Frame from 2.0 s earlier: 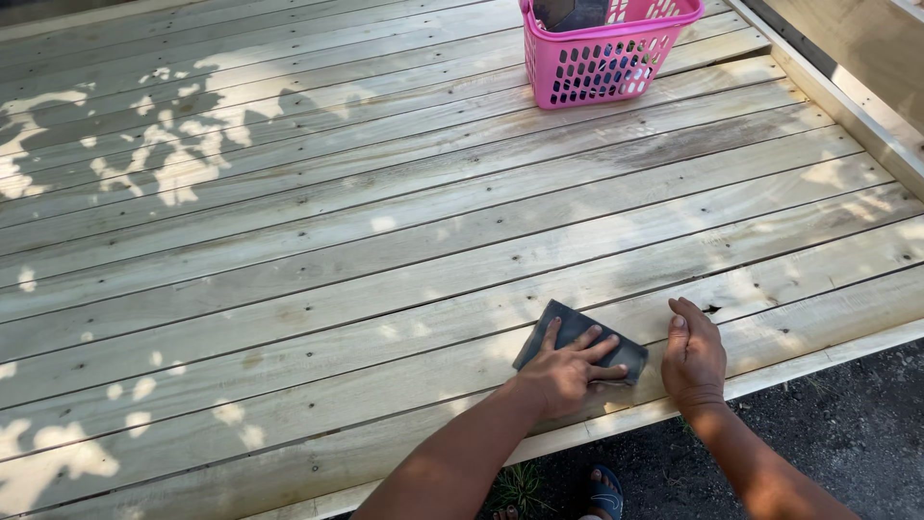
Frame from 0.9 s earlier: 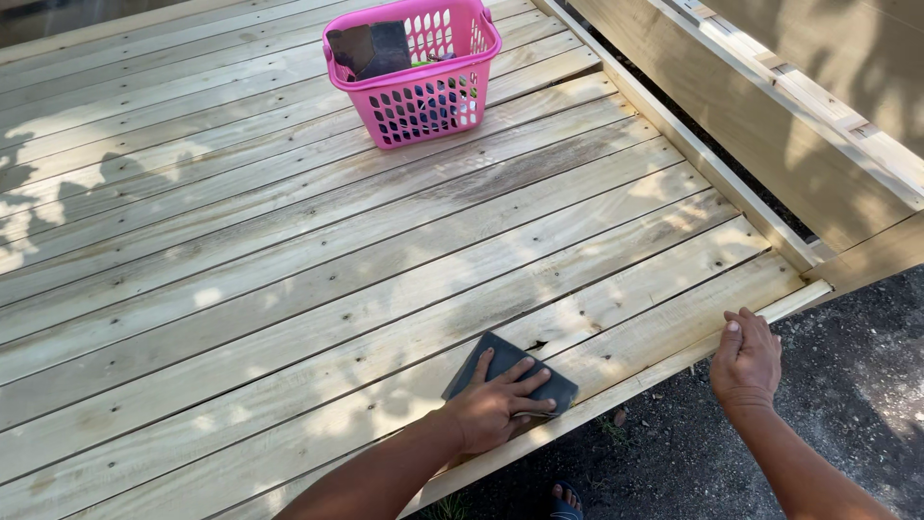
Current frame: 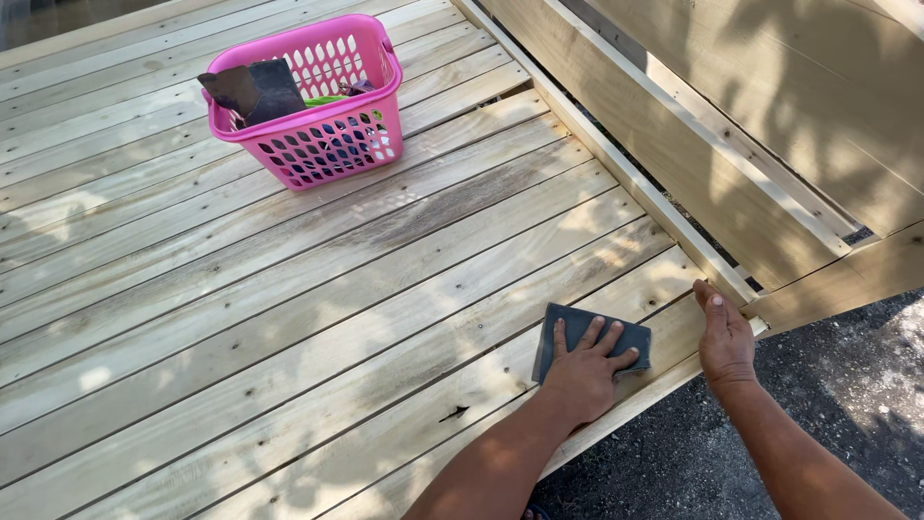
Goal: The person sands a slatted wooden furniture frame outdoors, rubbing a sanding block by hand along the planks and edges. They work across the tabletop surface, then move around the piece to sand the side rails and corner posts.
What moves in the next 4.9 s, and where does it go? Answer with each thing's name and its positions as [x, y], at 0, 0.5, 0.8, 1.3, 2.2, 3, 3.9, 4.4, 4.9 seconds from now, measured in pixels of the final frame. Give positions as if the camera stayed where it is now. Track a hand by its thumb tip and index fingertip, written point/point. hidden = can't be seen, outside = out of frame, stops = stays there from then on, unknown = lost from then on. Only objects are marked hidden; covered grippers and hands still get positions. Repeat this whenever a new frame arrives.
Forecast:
dark gray sandpaper sheet: [589, 347] [586, 332] [658, 273] [651, 277] [612, 371] [625, 358] [577, 393] [632, 358] [660, 331]
left hand: [621, 376]/[636, 354] [608, 356]/[628, 327] [688, 302]/[699, 265] [692, 293]/[686, 263] [643, 388]/[644, 338] [653, 365]/[654, 322] [604, 397]/[606, 351] [655, 367]/[667, 321] [694, 332]/[695, 296]
right hand: [713, 286]/[696, 277] [744, 254]/[709, 252] [754, 201]/[712, 199] [767, 176]/[699, 176] [746, 196]/[671, 206] [712, 192]/[651, 208] [702, 205]/[644, 228] [710, 211]/[643, 233] [686, 216]/[638, 244]

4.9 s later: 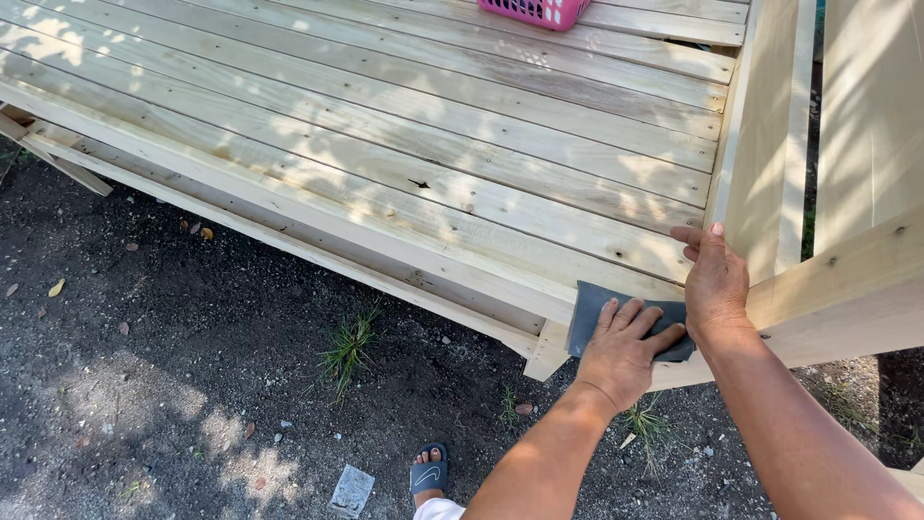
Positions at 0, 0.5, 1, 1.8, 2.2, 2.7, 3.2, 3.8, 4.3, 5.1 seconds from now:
dark gray sandpaper sheet: [628, 325] [605, 313] [443, 258] [406, 237] [395, 239] [337, 220] [279, 204] [323, 220] [238, 183] [280, 196]
left hand: [654, 352]/[686, 327] [623, 332]/[654, 313] [477, 264]/[494, 240] [436, 254]/[452, 232] [423, 247]/[437, 224] [370, 219]/[382, 206] [324, 195]/[328, 182] [358, 223]/[367, 203] [282, 180]/[288, 165] [303, 204]/[318, 185]
right hand: [721, 212]/[670, 225] [680, 236]/[658, 235] [620, 226]/[610, 227] [475, 189]/[473, 192] [480, 199]/[486, 206] [479, 201]/[482, 204] [473, 216]/[484, 200] [441, 178]/[445, 180] [425, 165]/[435, 166] [325, 145]/[351, 151]

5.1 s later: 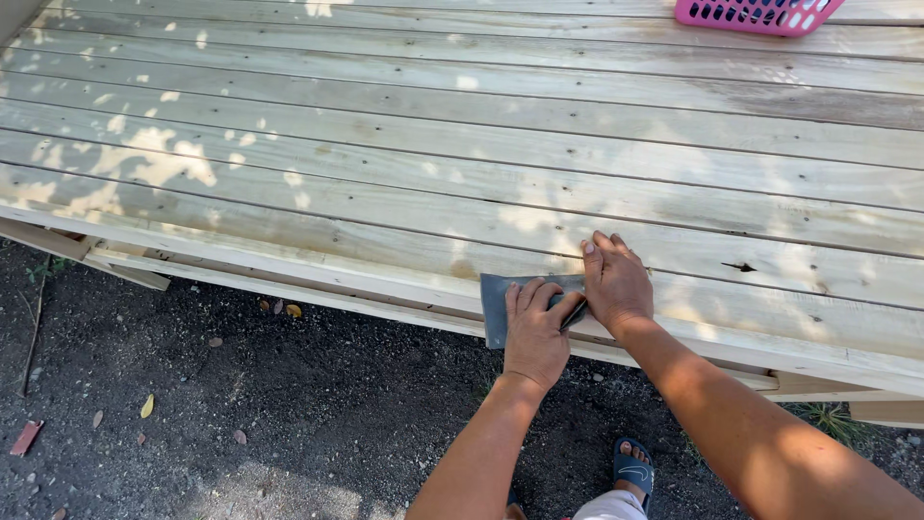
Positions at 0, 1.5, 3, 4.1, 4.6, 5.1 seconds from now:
dark gray sandpaper sheet: [531, 306] [358, 277] [366, 272] [268, 249] [299, 257] [329, 257]
left hand: [564, 311]/[583, 287] [402, 265]/[406, 248] [401, 274]/[410, 240] [294, 256]/[309, 223] [319, 280]/[339, 242] [348, 283]/[372, 248]
right hand: [579, 236]/[584, 230] [583, 240]/[584, 240] [498, 246]/[495, 210] [404, 214]/[419, 198] stops

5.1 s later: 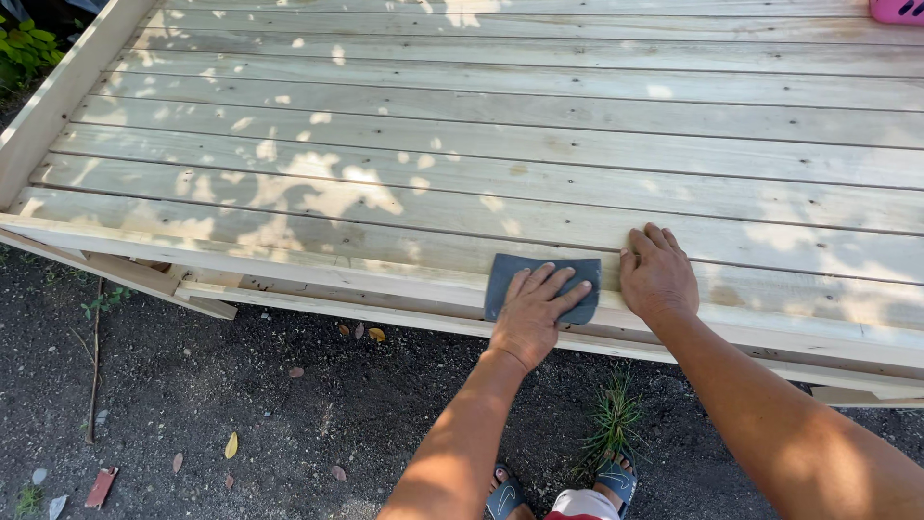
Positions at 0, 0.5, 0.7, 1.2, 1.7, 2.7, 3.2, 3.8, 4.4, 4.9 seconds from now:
dark gray sandpaper sheet: [541, 289] [547, 295] [451, 280] [501, 284] [531, 288] [379, 276] [410, 260] [455, 249] [461, 229] [500, 235]
left hand: [566, 316]/[598, 277] [571, 320]/[591, 276] [487, 284]/[496, 262] [536, 294]/[551, 276] [567, 304]/[577, 276] [424, 260]/[427, 248] [459, 248]/[455, 236] [495, 264]/[507, 243] [496, 238]/[505, 223] [516, 259]/[538, 259]
right hand: [622, 240]/[630, 220] [622, 240]/[633, 224] [623, 244]/[632, 224] [624, 247]/[634, 226] [623, 244]/[634, 223] [623, 247]/[631, 224] [620, 251]/[631, 223] [629, 263]/[631, 234] [629, 259]/[637, 240] [634, 255]/[641, 241]

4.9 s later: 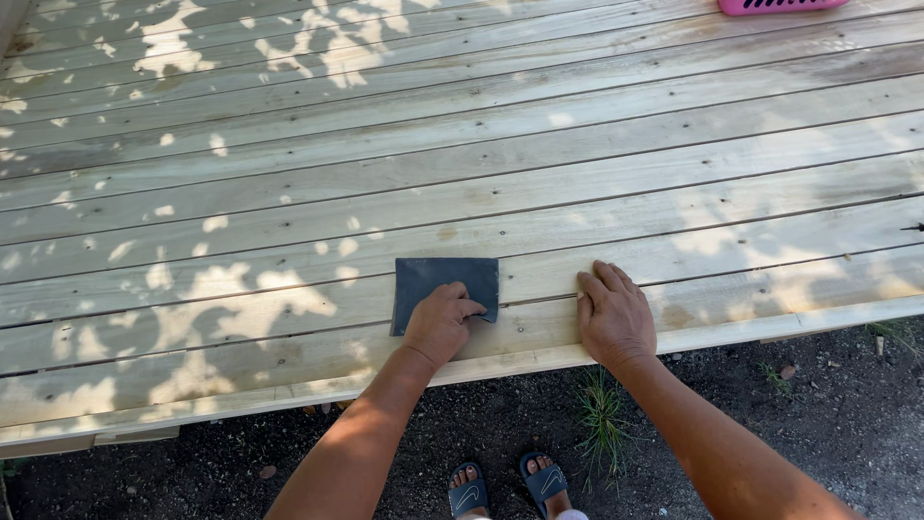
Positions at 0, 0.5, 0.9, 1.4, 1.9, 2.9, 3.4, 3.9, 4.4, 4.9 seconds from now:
dark gray sandpaper sheet: [445, 295] [436, 298] [521, 290] [545, 276] [629, 265] [709, 255] [550, 275] [279, 313] [391, 296] [387, 294]
left hand: [467, 315]/[488, 309] [464, 316]/[478, 311] [543, 308]/[560, 305] [564, 302]/[579, 300] [660, 292]/[667, 287] [751, 282]/[752, 282] [581, 300]/[585, 302] [306, 341]/[320, 331] [408, 326]/[423, 319] [404, 320]/[419, 317]
right hand: [579, 285]/[581, 267] [594, 281]/[594, 260] [628, 262]/[620, 248] [674, 252]/[660, 240] [739, 239]/[720, 229] [806, 231]/[779, 218] [595, 257]/[587, 253] [447, 284]/[456, 276] [458, 277]/[465, 272] [454, 275]/[464, 270]

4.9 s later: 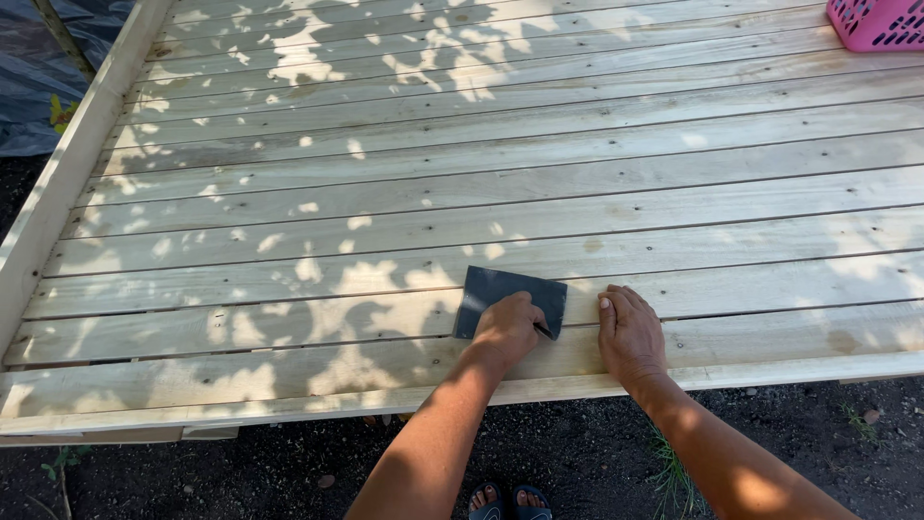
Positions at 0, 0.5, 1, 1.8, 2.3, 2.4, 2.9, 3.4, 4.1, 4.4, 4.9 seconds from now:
dark gray sandpaper sheet: [508, 303] [503, 301] [501, 299] [352, 317] [351, 316] [246, 327] [163, 336] [384, 312] [323, 293] [324, 283] [277, 289]
left hand: [526, 329]/[540, 328] [516, 327]/[533, 326] [515, 324]/[531, 323] [383, 332]/[400, 330] [384, 337]/[391, 328] [275, 343]/[291, 337] [211, 343]/[191, 299] [407, 324]/[420, 302] [347, 301]/[358, 286] [346, 302]/[362, 295] [299, 314]/[317, 302]
right hand: [599, 286]/[599, 283] [595, 286]/[598, 287] [592, 289]/[594, 290] [592, 287]/[596, 286] [596, 294]/[601, 291] [584, 299]/[595, 296] [580, 307]/[591, 306] [584, 310]/[592, 307] [581, 310]/[594, 310] [581, 310]/[598, 309] [585, 317]/[602, 311]

